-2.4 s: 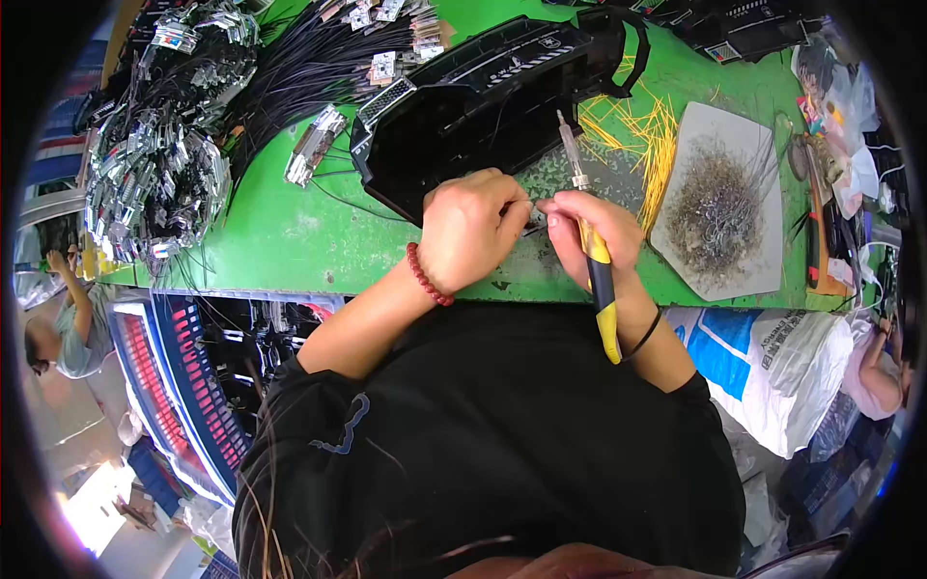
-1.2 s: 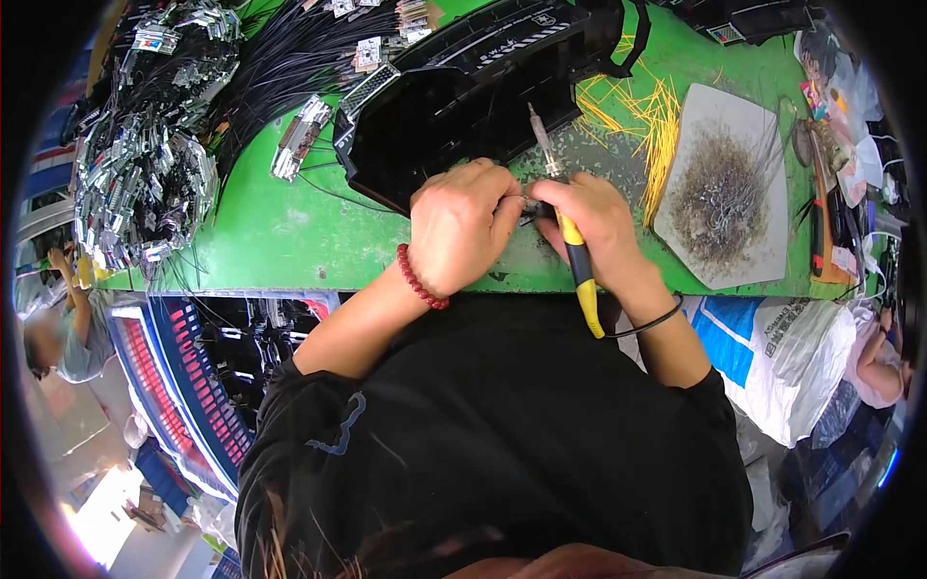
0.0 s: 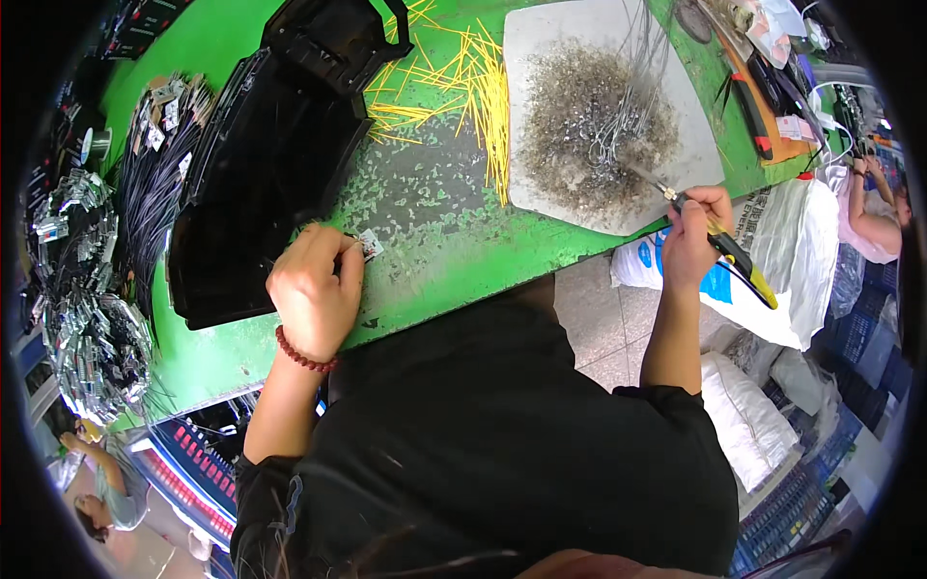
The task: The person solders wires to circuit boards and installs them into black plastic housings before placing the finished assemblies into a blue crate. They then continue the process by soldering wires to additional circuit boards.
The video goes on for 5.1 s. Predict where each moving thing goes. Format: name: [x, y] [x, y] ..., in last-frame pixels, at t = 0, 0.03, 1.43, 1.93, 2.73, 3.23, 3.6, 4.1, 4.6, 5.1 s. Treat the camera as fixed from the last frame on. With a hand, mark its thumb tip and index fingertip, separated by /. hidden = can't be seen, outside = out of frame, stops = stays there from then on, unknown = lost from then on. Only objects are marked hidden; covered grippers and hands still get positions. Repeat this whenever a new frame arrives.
yellow and black soldering iron: [720, 240] [719, 240] [726, 231] [632, 245] [510, 236] [514, 238] [516, 241] [507, 252] [505, 251] [424, 248]
left hand: [350, 247]/[342, 257] [350, 247]/[342, 257] [352, 243]/[344, 254] [359, 240]/[354, 247] stops
right hand: [688, 198]/[690, 194] [686, 196]/[687, 192] [695, 195]/[695, 189] [575, 226]/[584, 208] [450, 236]/[463, 217] [456, 235]/[469, 215] [453, 237]/[469, 218] [443, 247]/[457, 231] [446, 244]/[460, 215] [402, 238]/[371, 225]

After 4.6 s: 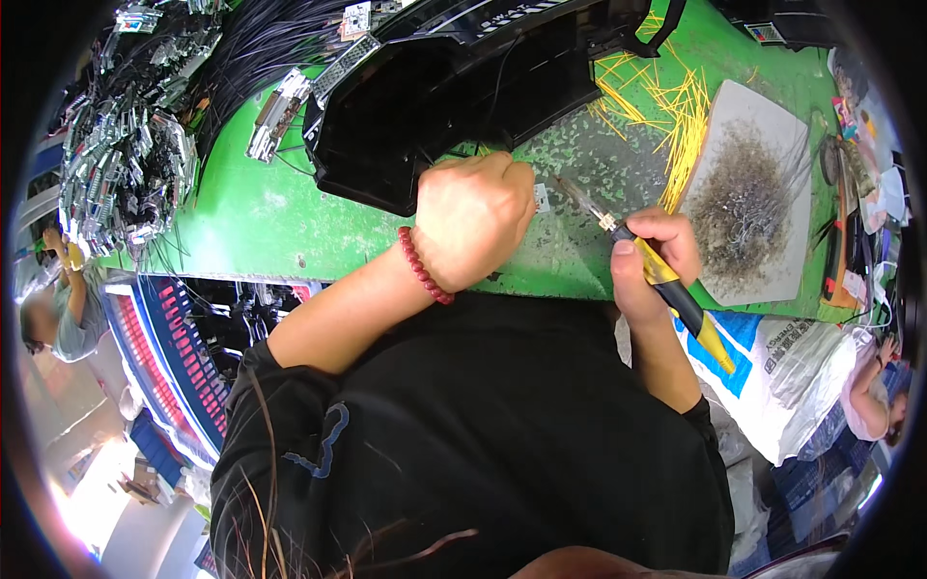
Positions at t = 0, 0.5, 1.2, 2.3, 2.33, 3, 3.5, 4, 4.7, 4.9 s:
yellow and black soldering iron: [659, 275] [588, 233] [570, 237] [643, 241] [653, 242] [649, 285] [649, 287] [616, 266] [621, 237] [620, 243]
small white circuit board with wires: [540, 198] [537, 197] [534, 193] [539, 197] [540, 197] [540, 198] [540, 198] [544, 192] [563, 197] [558, 205]
left hand: [522, 188]/[509, 197] [518, 189]/[508, 192] [518, 196]/[509, 198] [518, 207]/[513, 208] [517, 207]/[513, 207] [515, 205]/[512, 207] [520, 196]/[511, 203] [521, 191]/[518, 190] [535, 199]/[536, 185] [529, 196]/[528, 191]
right hand: [611, 241]/[634, 223] [563, 211]/[558, 186] [542, 208]/[543, 176] [593, 203]/[609, 161] [603, 208]/[620, 158] [595, 252]/[610, 235] [603, 253]/[622, 234] [568, 214]/[579, 193] [580, 193]/[594, 173] [579, 204]/[589, 182]

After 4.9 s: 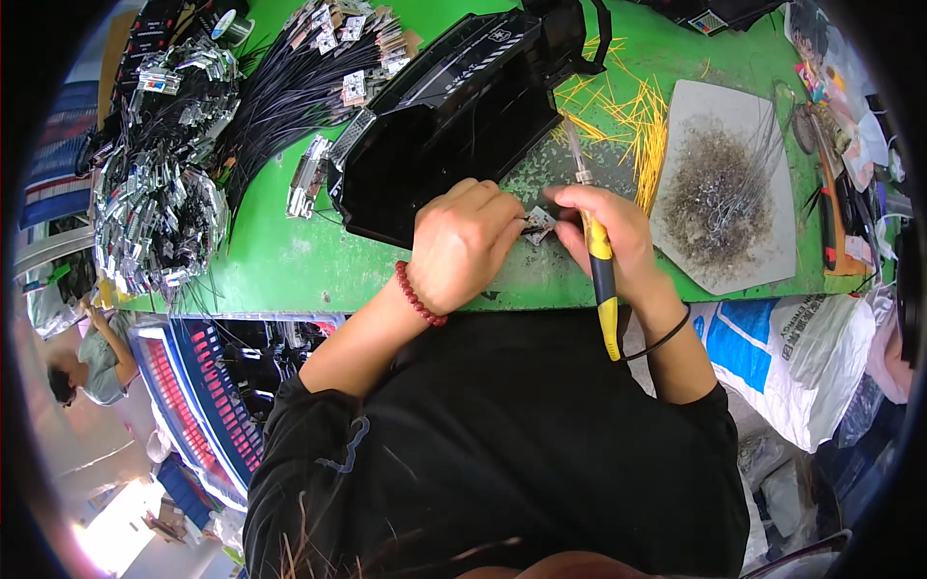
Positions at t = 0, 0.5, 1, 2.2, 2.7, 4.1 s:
yellow and black soldering iron: [598, 249] [569, 259] [632, 263] [645, 298] [643, 294] [588, 257]
small white circuit board with wires: [539, 224] [530, 226] [535, 226] [537, 225] [538, 226] [535, 203]
left hand: [514, 221]/[512, 215] [517, 219]/[507, 221] [518, 217]/[510, 222] [522, 224]/[514, 232] [523, 224]/[512, 231] [491, 216]/[518, 197]
right hand: [560, 221]/[560, 199] [545, 242]/[535, 211] [583, 228]/[587, 191] [594, 275]/[613, 258] [597, 267]/[616, 249] [560, 221]/[556, 207]

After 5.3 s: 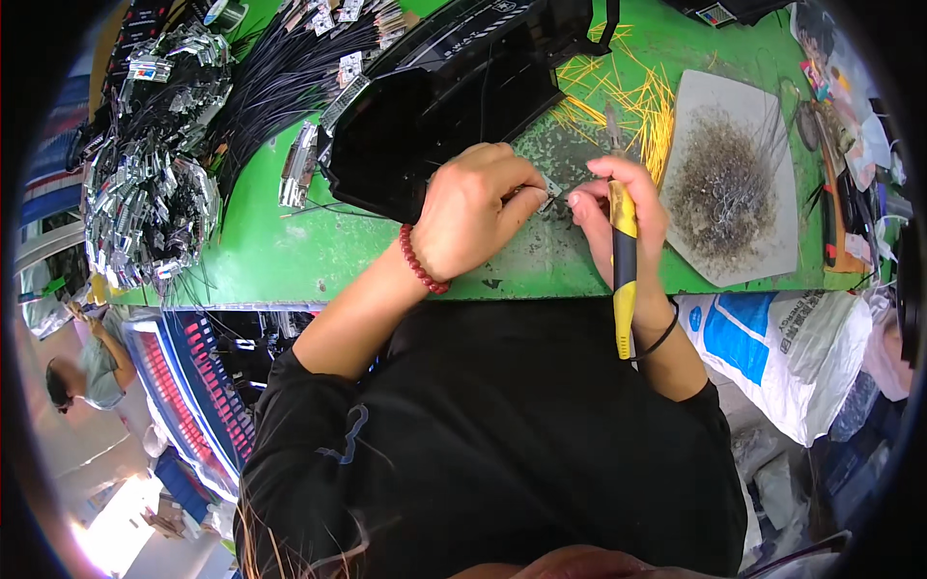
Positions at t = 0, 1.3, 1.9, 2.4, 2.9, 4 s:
yellow and black soldering iron: [623, 236] [614, 234] [741, 294] [764, 302] [773, 325] [777, 315]
small white circuit board with wires: [550, 190] [544, 190] [551, 190] [541, 196] stops
left hand: [536, 197]/[533, 190] [533, 199]/[531, 196] [537, 199]/[536, 195] [520, 198]/[519, 192] stops
right hand: [571, 198]/[587, 166] [555, 204]/[579, 165] [748, 274]/[722, 226] [747, 272]/[753, 263] [756, 284]/[765, 286] [761, 271]/[769, 270]

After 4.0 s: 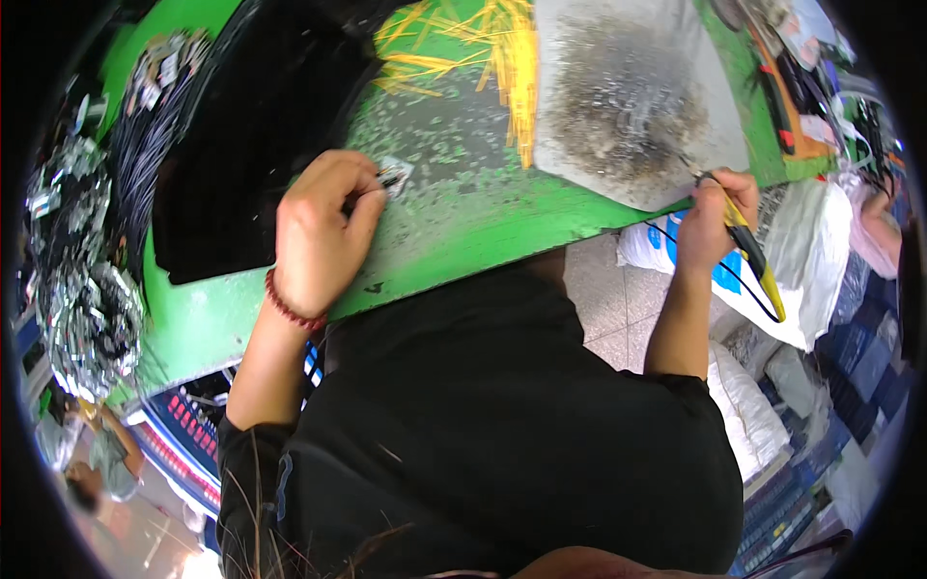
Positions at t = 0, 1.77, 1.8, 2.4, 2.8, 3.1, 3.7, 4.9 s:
yellow and black soldering iron: [739, 229] [557, 237] [556, 236] [551, 239] [569, 241] [545, 232] [418, 227] [505, 170]
black plastic housing: [261, 130] [261, 130] [261, 130] [261, 130] [261, 130] [261, 130] [261, 130] [319, 61]
small white circuit board with wires: [392, 177] [403, 172] [403, 172] [403, 171] [407, 172] [402, 168] [310, 198] hidden
left hand: [372, 194]/[368, 189] [389, 186]/[383, 183] [389, 186]/[383, 183] [388, 184]/[383, 182] [390, 187]/[385, 185] [387, 185]/[381, 181] [323, 216]/[299, 165] [281, 24]/[285, 31]
right hand: [708, 181]/[716, 177] [495, 222]/[518, 199] [493, 222]/[516, 199] [483, 225]/[508, 201] [504, 221]/[531, 197] [474, 201]/[477, 156] [330, 187]/[317, 162] [418, 118]/[401, 80]

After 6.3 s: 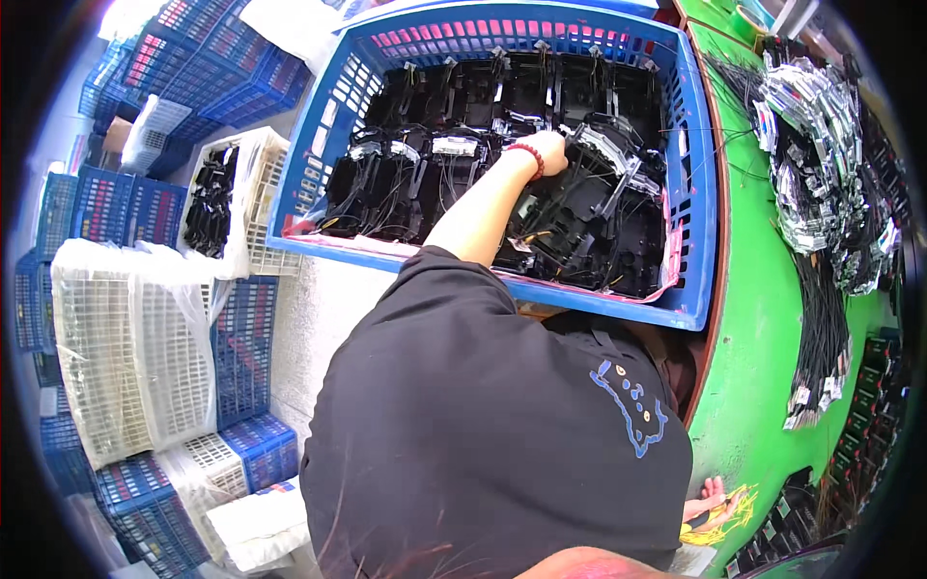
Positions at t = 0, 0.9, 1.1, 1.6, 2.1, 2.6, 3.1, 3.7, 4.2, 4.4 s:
black plastic housing: [579, 200] [522, 173] [531, 175] [519, 170] [411, 45] [447, 62] [462, 82] [474, 82] hidden hidden
left hand: [561, 162]/[548, 154] [532, 150]/[535, 137] [542, 173]/[544, 152] [534, 191]/[523, 200] [391, 64]/[367, 36] [425, 78]/[412, 68] [437, 90]/[430, 83] [502, 90]/[476, 79] [771, 242]/[780, 244] [796, 374]/[801, 375]

